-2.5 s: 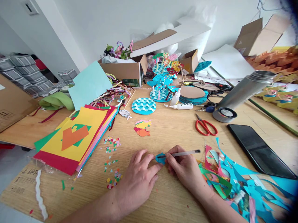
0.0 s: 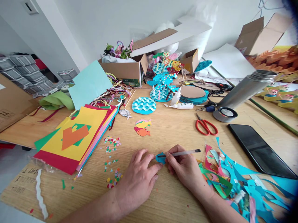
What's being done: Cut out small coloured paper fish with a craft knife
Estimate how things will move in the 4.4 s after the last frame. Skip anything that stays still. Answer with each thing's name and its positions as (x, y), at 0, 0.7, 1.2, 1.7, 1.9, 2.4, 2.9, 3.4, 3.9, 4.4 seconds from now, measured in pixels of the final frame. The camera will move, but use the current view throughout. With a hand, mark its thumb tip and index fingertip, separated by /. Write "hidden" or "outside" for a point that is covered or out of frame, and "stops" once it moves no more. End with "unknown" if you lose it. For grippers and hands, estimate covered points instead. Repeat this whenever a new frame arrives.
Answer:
blue paper fish: (161, 159) (160, 158) (160, 158) (161, 158) (162, 159) (162, 158) (162, 159) (165, 154) (159, 162) (158, 164)
pen with black tip: (181, 153) (182, 153) (181, 153) (180, 154) (185, 154) (194, 157) (177, 158) (185, 157) (187, 164) (186, 166)
left hand: (155, 174)/(162, 169) (155, 174)/(163, 168) (155, 174)/(162, 168) (155, 174)/(163, 167) (155, 174)/(165, 165) (153, 173)/(163, 166) (155, 169)/(164, 167) (149, 170)/(156, 154) (152, 165)/(145, 148) (154, 163)/(148, 146)
right hand: (165, 152)/(169, 158) (165, 151)/(169, 158) (164, 152)/(168, 158) (163, 152)/(167, 159) (169, 150)/(172, 158) (181, 147)/(176, 143) (170, 156)/(166, 152) (174, 153)/(171, 148) (170, 160)/(170, 152) (168, 164)/(167, 156)

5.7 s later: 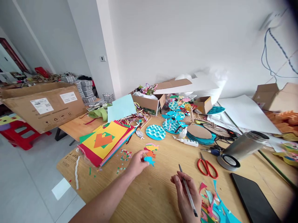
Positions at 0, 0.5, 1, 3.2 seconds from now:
blue paper fish: (149, 160) (151, 153) (150, 155) (150, 153)
pen with black tip: (187, 190) (182, 191) (182, 191) (168, 171)
left hand: (151, 156)/(150, 153) (151, 148)/(149, 145) (149, 152)/(147, 148) (158, 192)/(160, 192)
right hand: (175, 177)/(177, 175) (171, 179)/(170, 177) (171, 179)/(171, 178) (168, 183)/(162, 172)

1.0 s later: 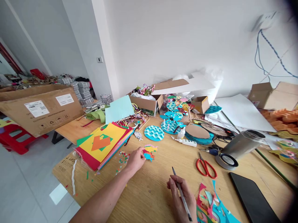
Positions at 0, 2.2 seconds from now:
pen with black tip: (182, 193) (167, 173)
left hand: (148, 154)/(146, 150) (157, 196)/(159, 195)
right hand: (170, 181)/(169, 180) (167, 185)/(161, 174)

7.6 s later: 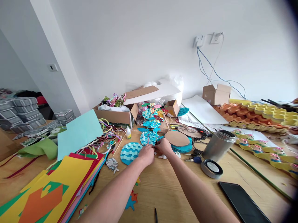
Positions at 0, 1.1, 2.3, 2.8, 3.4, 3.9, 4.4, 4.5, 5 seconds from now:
right hand: (155, 145)/(156, 142) (156, 144)/(157, 142) (166, 149)/(165, 153) (181, 181)/(180, 184) outside outside outside outside outside

